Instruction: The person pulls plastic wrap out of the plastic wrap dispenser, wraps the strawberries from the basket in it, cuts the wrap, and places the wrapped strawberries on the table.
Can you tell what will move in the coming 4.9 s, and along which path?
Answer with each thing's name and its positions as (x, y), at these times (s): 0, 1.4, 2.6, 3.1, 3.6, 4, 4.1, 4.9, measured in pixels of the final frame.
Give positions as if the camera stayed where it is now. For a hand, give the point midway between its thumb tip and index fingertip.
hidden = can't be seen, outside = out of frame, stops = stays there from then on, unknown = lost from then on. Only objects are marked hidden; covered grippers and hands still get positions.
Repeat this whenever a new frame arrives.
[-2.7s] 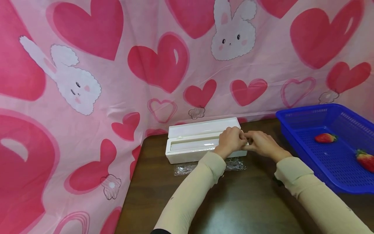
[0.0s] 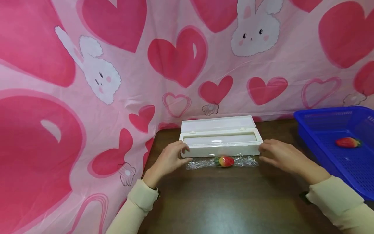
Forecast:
red strawberry: (226, 161) (228, 173) (229, 172) (229, 172) (228, 171) stops
clear plastic wrap sheet: (222, 161) (226, 169) stops
left hand: (190, 156) (197, 178) (196, 171) (195, 170) (195, 170) (194, 171) (193, 170) (202, 173)
right hand: (260, 157) (259, 177) (260, 174) (257, 169) (256, 169) (257, 169) (257, 168) (249, 168)

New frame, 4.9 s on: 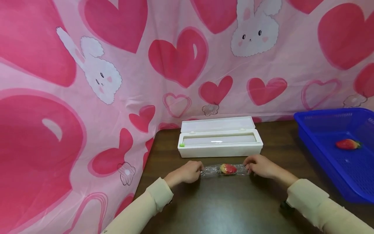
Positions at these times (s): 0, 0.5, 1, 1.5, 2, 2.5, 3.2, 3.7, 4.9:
clear plastic wrap sheet: (224, 170) (225, 171) (222, 171) (217, 171) (221, 171) (221, 170) (222, 169) (223, 167) (224, 170)
left hand: (202, 173) (207, 173) (187, 172) (210, 172) (215, 173) (222, 174) (225, 170) (226, 167) (225, 171)
right hand: (248, 169) (245, 170) (251, 169) (226, 174) (228, 175) (225, 176) (226, 175) (227, 174) (232, 176)

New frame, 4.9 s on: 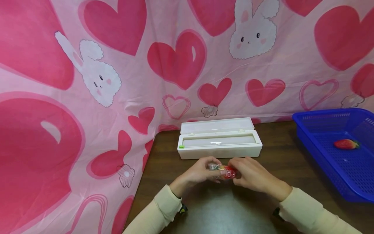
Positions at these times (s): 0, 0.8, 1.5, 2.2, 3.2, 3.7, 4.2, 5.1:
left hand: (224, 172) (220, 169) (221, 167) (220, 168) (222, 169) (224, 172) (225, 175) (228, 181)
right hand: (231, 177) (232, 171) (227, 167) (229, 166) (228, 174) (228, 174) (227, 177) (229, 181)

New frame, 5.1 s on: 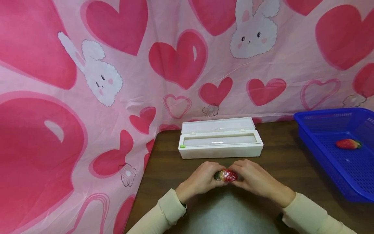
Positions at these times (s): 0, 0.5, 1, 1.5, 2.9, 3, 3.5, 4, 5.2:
red strawberry: (227, 175) (228, 177) (234, 172) (264, 160) (283, 158) (285, 158) (285, 157) (283, 158) (287, 160)
clear plastic wrap sheet: (226, 175) (226, 176) (231, 172) (262, 160) (283, 157) (286, 157) (286, 156) (281, 157) (280, 160)
green slide cutter: (182, 146) (182, 146) (182, 146) (185, 148) (234, 144) (243, 144) (261, 144) stops
left hand: (229, 180) (229, 181) (220, 175) (189, 156) (236, 154) (244, 154) (263, 153) (231, 152) (202, 147)
right hand: (230, 181) (230, 182) (238, 178) (269, 165) (290, 166) (291, 165) (292, 165) (287, 160) (240, 152)

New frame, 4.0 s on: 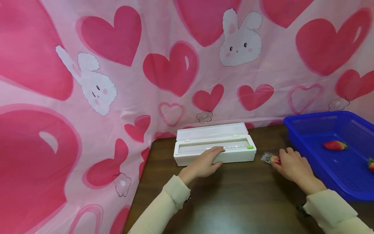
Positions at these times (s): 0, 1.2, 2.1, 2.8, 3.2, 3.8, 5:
left hand: (224, 157) (197, 152) (193, 147) (193, 144) (192, 141) (190, 138) (183, 142)
right hand: (278, 162) (234, 155) (240, 143) (244, 139) (241, 136) (244, 134) (255, 135)

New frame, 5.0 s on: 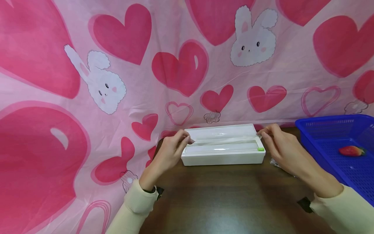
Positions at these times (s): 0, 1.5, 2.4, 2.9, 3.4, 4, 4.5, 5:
clear plastic wrap sheet: (224, 140) (227, 178) (228, 193) (227, 193) (227, 194) (229, 198) (230, 190) (229, 189)
left hand: (190, 141) (187, 200) (196, 228) outside (200, 233) (219, 187) (206, 190) (199, 192)
right hand: (264, 136) (280, 200) outside unknown

